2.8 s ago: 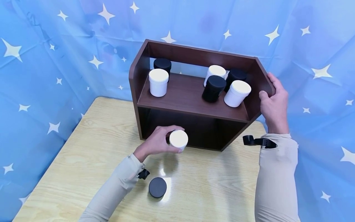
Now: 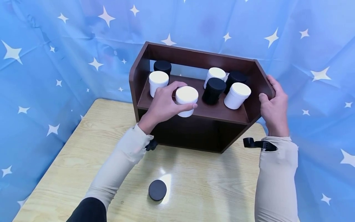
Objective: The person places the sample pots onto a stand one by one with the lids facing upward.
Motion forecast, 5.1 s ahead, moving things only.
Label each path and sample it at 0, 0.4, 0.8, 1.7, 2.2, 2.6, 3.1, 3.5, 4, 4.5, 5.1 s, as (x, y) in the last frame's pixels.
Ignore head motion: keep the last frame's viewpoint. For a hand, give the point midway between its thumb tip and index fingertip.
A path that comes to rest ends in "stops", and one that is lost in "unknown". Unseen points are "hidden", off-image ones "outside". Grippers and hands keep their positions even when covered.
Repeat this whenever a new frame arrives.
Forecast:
white sample pot: (186, 101) (190, 92) (190, 89) (195, 78) (192, 79) (192, 77) (193, 76) (189, 78) stops
left hand: (195, 96) (197, 87) (197, 83) (200, 73) (198, 74) (197, 72) (199, 71) (207, 65) (217, 82) (210, 120) (192, 157)

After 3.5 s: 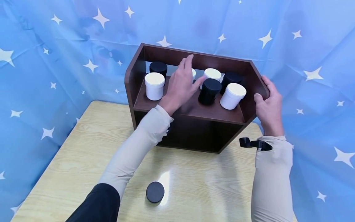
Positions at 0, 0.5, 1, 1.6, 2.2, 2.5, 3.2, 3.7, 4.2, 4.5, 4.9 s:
black sample pot: (155, 192) (155, 192) (155, 192) (155, 192) (155, 192) (155, 192) (155, 192) (154, 192) (155, 190) (159, 188) (160, 174)
left hand: (203, 66) (212, 83) (206, 120) (189, 158) (176, 171) (171, 178) (164, 193) (163, 196) (165, 194) (168, 192) (170, 177)

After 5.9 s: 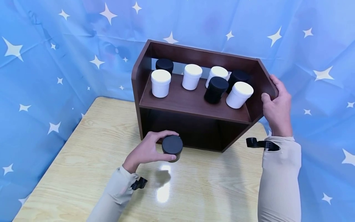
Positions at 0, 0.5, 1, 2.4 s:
black sample pot: (172, 148) (183, 130) (190, 109) (193, 89)
left hand: (182, 147) (192, 127) (198, 104) (199, 82)

